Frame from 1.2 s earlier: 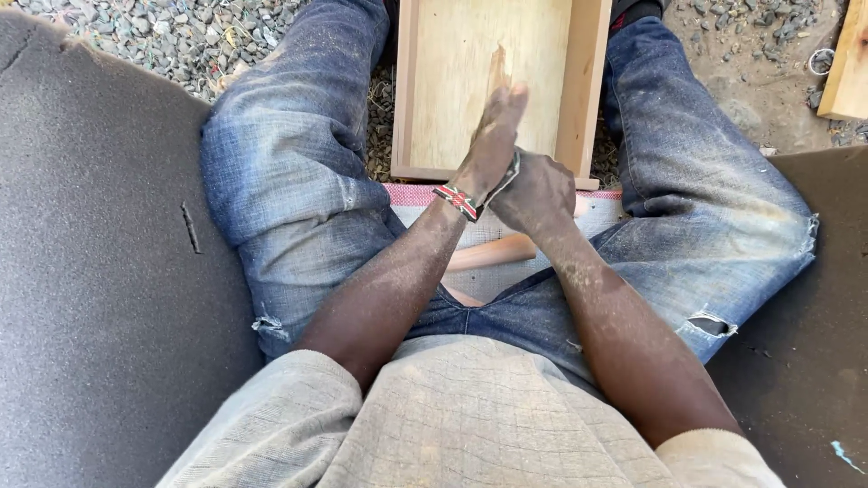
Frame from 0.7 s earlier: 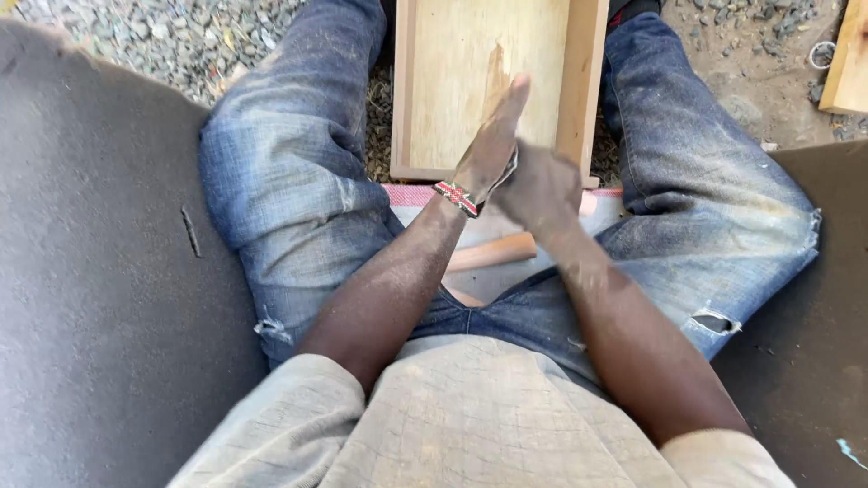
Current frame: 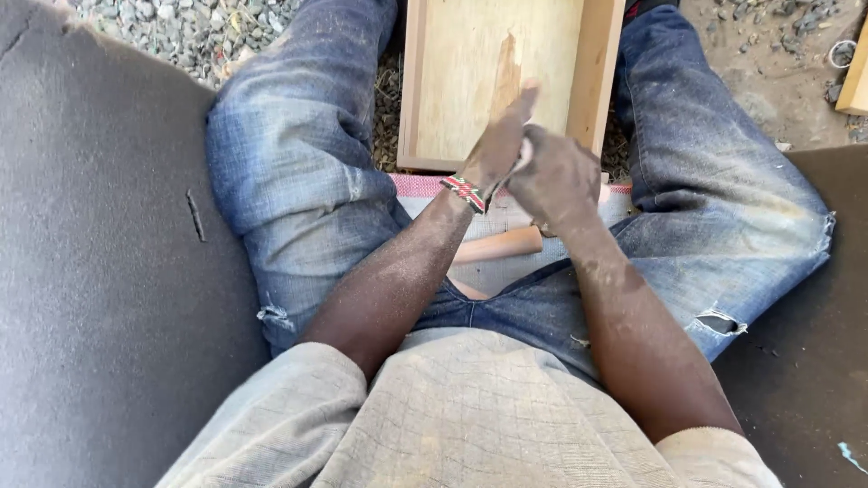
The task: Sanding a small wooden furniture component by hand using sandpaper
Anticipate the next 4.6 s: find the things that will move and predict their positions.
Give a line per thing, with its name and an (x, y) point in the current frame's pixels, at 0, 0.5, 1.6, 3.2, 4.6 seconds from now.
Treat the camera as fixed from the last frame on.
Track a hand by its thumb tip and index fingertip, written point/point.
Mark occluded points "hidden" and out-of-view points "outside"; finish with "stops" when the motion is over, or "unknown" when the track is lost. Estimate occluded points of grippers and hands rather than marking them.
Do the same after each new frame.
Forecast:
short round wooden peg: (523, 155) (509, 160) (501, 170) (497, 168) (486, 169)
dark piece of sandpaper: (505, 176) (490, 172) (484, 178) (481, 172) (505, 129)
left hand: (534, 109)/(540, 87) (510, 74)/(531, 112) (508, 87)/(514, 101) (507, 79)/(515, 109) (502, 68)/(493, 107)
right hand: (529, 162)/(531, 155) (515, 167)/(519, 146) (496, 174)/(519, 163) (516, 163)/(513, 142) (475, 187)/(483, 163)

